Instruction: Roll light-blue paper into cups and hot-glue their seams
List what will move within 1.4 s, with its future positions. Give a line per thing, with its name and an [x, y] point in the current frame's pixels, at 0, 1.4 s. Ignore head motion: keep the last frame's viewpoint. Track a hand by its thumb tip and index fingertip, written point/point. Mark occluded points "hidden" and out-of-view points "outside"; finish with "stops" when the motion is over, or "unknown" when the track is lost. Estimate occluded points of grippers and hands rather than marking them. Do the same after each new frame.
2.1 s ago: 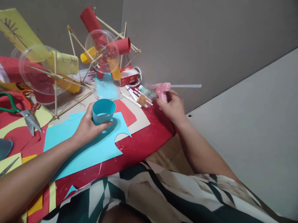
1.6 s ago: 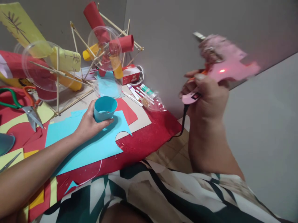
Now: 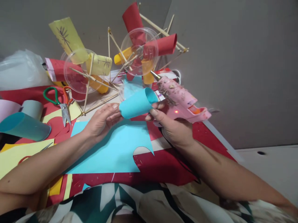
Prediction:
light-blue paper cup: [138, 103] [128, 112]
pink hot glue gun: [179, 101] [165, 105]
left hand: [121, 105]/[117, 107] [130, 123]/[128, 124]
right hand: [149, 109]/[155, 109] [140, 115]/[145, 115]

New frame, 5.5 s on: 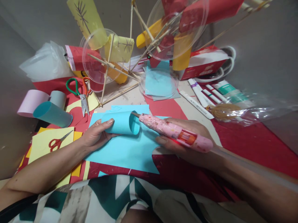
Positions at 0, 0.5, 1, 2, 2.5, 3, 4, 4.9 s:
light-blue paper cup: [122, 123] [121, 123] [122, 123] [121, 122] [120, 121] [120, 120] [116, 117] [116, 115]
left hand: [116, 120]/[118, 121] [115, 120]/[118, 120] [114, 120]/[117, 120] [113, 117]/[114, 120] [111, 116]/[113, 118] [110, 116]/[112, 116] [107, 114]/[112, 112] [105, 112]/[108, 111]
right hand: [151, 138]/[151, 136] [154, 133]/[146, 122] [153, 131]/[145, 121] [153, 132]/[144, 121] [154, 131]/[142, 117] [153, 132]/[144, 119] unknown

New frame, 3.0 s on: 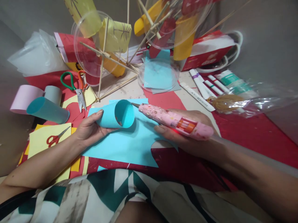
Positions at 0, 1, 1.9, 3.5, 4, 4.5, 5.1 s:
light-blue paper cup: [117, 115] [114, 112] [113, 110] stops
pink hot glue gun: [176, 121] hidden [172, 123] hidden [170, 125] [171, 125] [170, 128]
left hand: [106, 110]/[109, 111] [104, 109]/[108, 107] [101, 107]/[104, 106] [101, 106]/[104, 104] [102, 106]/[104, 103] [102, 106]/[105, 104] [101, 105]/[102, 103]

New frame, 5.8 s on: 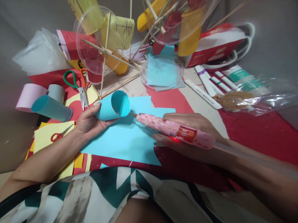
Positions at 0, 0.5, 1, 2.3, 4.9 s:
light-blue paper cup: [114, 106] [114, 106] [114, 106] [114, 109] [118, 114]
pink hot glue gun: [175, 130] [174, 131] [174, 132] [182, 123] [180, 129]
left hand: [104, 103]/[105, 103] [105, 104]/[104, 104] [104, 104]/[105, 103] [107, 108]/[107, 107] [117, 117]/[117, 115]

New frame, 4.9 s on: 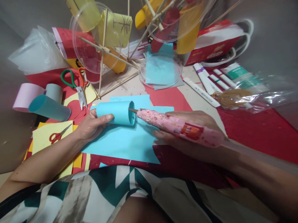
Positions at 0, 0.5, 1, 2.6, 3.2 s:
pink hot glue gun: [178, 127] [177, 128] [176, 129] [174, 132] [172, 130]

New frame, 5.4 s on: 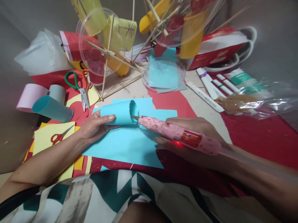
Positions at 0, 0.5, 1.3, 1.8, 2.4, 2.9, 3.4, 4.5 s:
pink hot glue gun: [178, 134] [179, 135] [179, 137] [179, 138] [178, 138] [179, 133] [184, 124] [182, 126]
left hand: [117, 116]/[119, 111] [118, 117]/[117, 113] [117, 116]/[118, 111] [116, 115]/[115, 113] [115, 114]/[114, 112] [112, 111]/[108, 110] [117, 116]/[113, 113] [118, 118]/[118, 114]
right hand: [153, 137]/[161, 142] [153, 137]/[162, 143] [154, 137]/[164, 143] [154, 138]/[168, 143] [153, 138]/[170, 144] [153, 135]/[162, 139] [156, 128]/[146, 119] [154, 130]/[150, 127]

